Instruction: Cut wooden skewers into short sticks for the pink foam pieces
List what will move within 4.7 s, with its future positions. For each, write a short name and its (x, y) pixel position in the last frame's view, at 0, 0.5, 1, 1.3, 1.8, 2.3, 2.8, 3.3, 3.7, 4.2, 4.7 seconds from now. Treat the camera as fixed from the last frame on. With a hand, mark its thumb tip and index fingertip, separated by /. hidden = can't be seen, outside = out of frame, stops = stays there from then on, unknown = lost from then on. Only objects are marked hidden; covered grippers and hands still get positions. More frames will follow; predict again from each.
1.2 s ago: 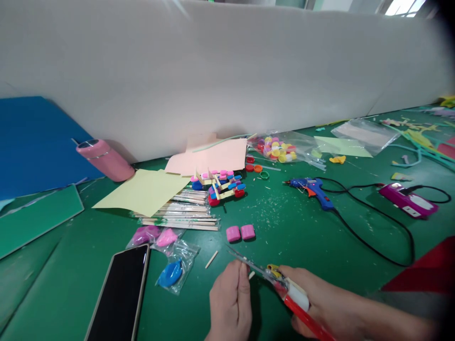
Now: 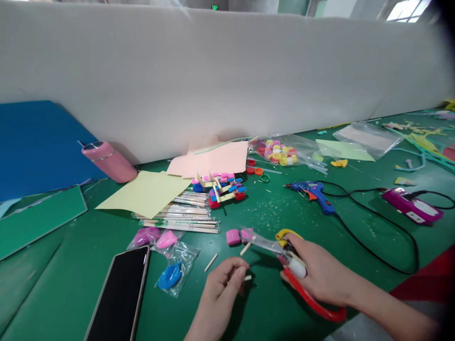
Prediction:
scissors with red and yellow handles: (287, 259) (289, 263) (303, 280) (309, 283) (279, 302) (285, 278) (277, 273) (276, 268) (275, 265) (274, 264) (270, 267)
short wooden stick: (245, 249) (247, 251) (262, 269) (271, 275) (229, 298) (240, 274) (234, 265) (237, 257) (240, 253) (237, 251) (232, 255)
left hand: (246, 268)/(251, 275) (233, 274)/(233, 256) (267, 276)/(275, 283) (273, 282)/(280, 284) (228, 303)/(239, 306) (240, 275)/(249, 284) (235, 268)/(244, 272) (237, 257)/(242, 266) (241, 252)/(243, 262) (234, 251)/(239, 263) (231, 258)/(240, 265)
right hand: (285, 270)/(288, 262) (286, 276)/(288, 263) (300, 311)/(292, 272) (310, 319)/(298, 275) (276, 337)/(269, 290) (281, 305)/(277, 271) (275, 286)/(274, 277) (271, 292)/(274, 269) (273, 289)/(270, 256) (275, 281)/(269, 257) (268, 292)/(263, 257)

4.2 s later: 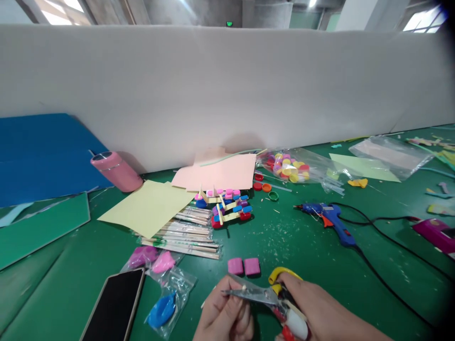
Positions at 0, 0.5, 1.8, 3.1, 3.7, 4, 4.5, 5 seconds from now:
scissors with red and yellow handles: (284, 309) (280, 315) (283, 321) (285, 322) (287, 325) (281, 322) (288, 328) (285, 338)
short wooden stick: (241, 293) (235, 298) (237, 305) (238, 311) (240, 307) (236, 310) (240, 313) (241, 298)
left hand: (238, 293)/(243, 308) (234, 305)/(243, 312) (236, 306)/(237, 323) (236, 313)/(238, 329) (236, 310)/(242, 327) (236, 319)/(245, 321) (237, 316)/(244, 337) (235, 305)/(241, 331)
right hand: (286, 335)/(277, 297) outside/(271, 299) (282, 336)/(278, 310) outside/(276, 294) (285, 336)/(283, 318) outside/(270, 290) outside/(281, 316) outside/(270, 327)

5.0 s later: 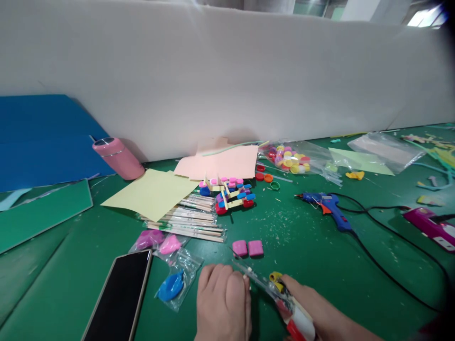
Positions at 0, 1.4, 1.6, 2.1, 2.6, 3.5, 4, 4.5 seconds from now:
scissors with red and yellow handles: (287, 305) hidden (284, 298) (285, 296) (293, 305) (298, 288) (298, 301) (297, 302)
short wooden stick: (247, 272) (242, 272) (243, 271) (244, 271) (249, 279) stops
left hand: (242, 277)/(248, 299) (237, 275)/(244, 292) (239, 279)/(247, 290) (243, 279)/(255, 277) (250, 289)/(259, 305) (252, 279)/(262, 300) (245, 283)/(254, 294) (247, 284)/(255, 298)

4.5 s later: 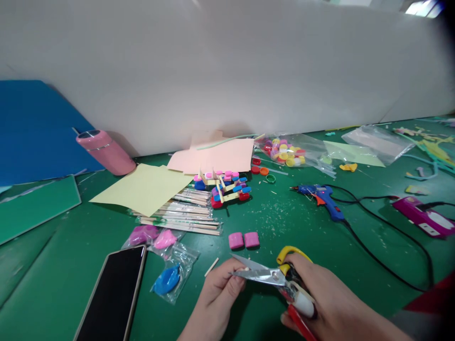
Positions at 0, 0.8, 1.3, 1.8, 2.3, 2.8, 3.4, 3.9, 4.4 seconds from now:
scissors with red and yellow handles: (291, 289) (306, 243) (301, 235) stops
short wooden stick: (245, 270) (214, 245) (208, 249) (216, 252) (218, 254) (236, 253) (245, 268) stops
short wooden stick: (239, 283) (239, 283) (239, 283) (239, 293) (243, 283) (232, 261) (246, 261) stops
left hand: (242, 274)/(251, 288) (214, 247)/(226, 252) (210, 240)/(214, 237) (218, 245)/(221, 249) (221, 243)/(224, 245) (242, 256)/(247, 264) (248, 262)/(252, 279) stops
right hand: (292, 313)/(283, 272) (299, 249)/(302, 241) (267, 275)/(258, 266) (253, 294)/(247, 296) (253, 285)/(248, 286) (241, 255)/(240, 259) (247, 259)/(246, 265) stops

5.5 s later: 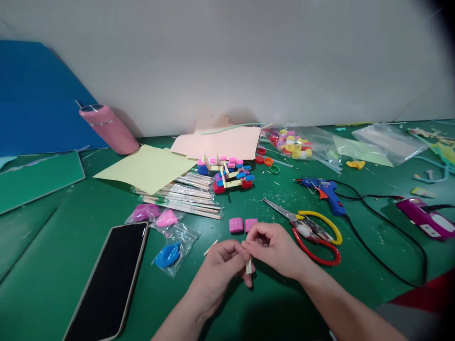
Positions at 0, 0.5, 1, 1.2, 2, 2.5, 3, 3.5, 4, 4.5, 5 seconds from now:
short wooden stick: (248, 262) (230, 241) (233, 241) (240, 248) (242, 236) (245, 234) (244, 247) stops
short wooden stick: (251, 262) (232, 241) (235, 241) (242, 248) (242, 239) (247, 236) (245, 249) stops
left hand: (252, 252)/(252, 264) (234, 235)/(232, 243) (238, 240)/(236, 249) (242, 241)/(240, 248) (237, 237)/(235, 242) (244, 243)/(244, 254) (244, 247)/(243, 259) stops
right hand: (243, 244)/(249, 251) (246, 237)/(244, 247) (233, 256)/(243, 261) (242, 255)/(251, 261) (242, 249)/(238, 240) (243, 238)/(244, 242) (242, 237)/(244, 242) (242, 237)/(247, 243) stops

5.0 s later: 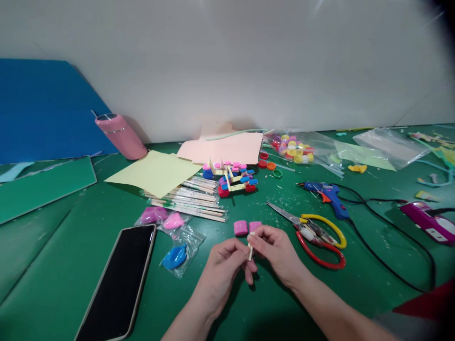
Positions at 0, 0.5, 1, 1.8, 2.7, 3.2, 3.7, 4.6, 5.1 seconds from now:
short wooden stick: (250, 248) (250, 248) (249, 240) (245, 241) (249, 246) (251, 262) (251, 242) (250, 252) (250, 252)
short wooden stick: (252, 250) (252, 249) (251, 241) (248, 241) (251, 247) (254, 263) (254, 243) (252, 253) (252, 253)
left hand: (251, 248)/(251, 260) (248, 247)/(253, 262) (254, 248)/(256, 257) (250, 247)/(251, 255) (243, 256)/(251, 248) (254, 253)/(255, 278) (255, 250)/(261, 266) (252, 247)/(261, 264) (254, 247)/(261, 262)
right hand: (248, 238)/(253, 246) (249, 236)/(255, 246) (247, 241)/(251, 248) (250, 239)/(248, 246) (252, 239)/(261, 253) (257, 252)/(266, 261) (250, 251)/(250, 250) (247, 239)/(252, 249) (248, 240)/(253, 249)

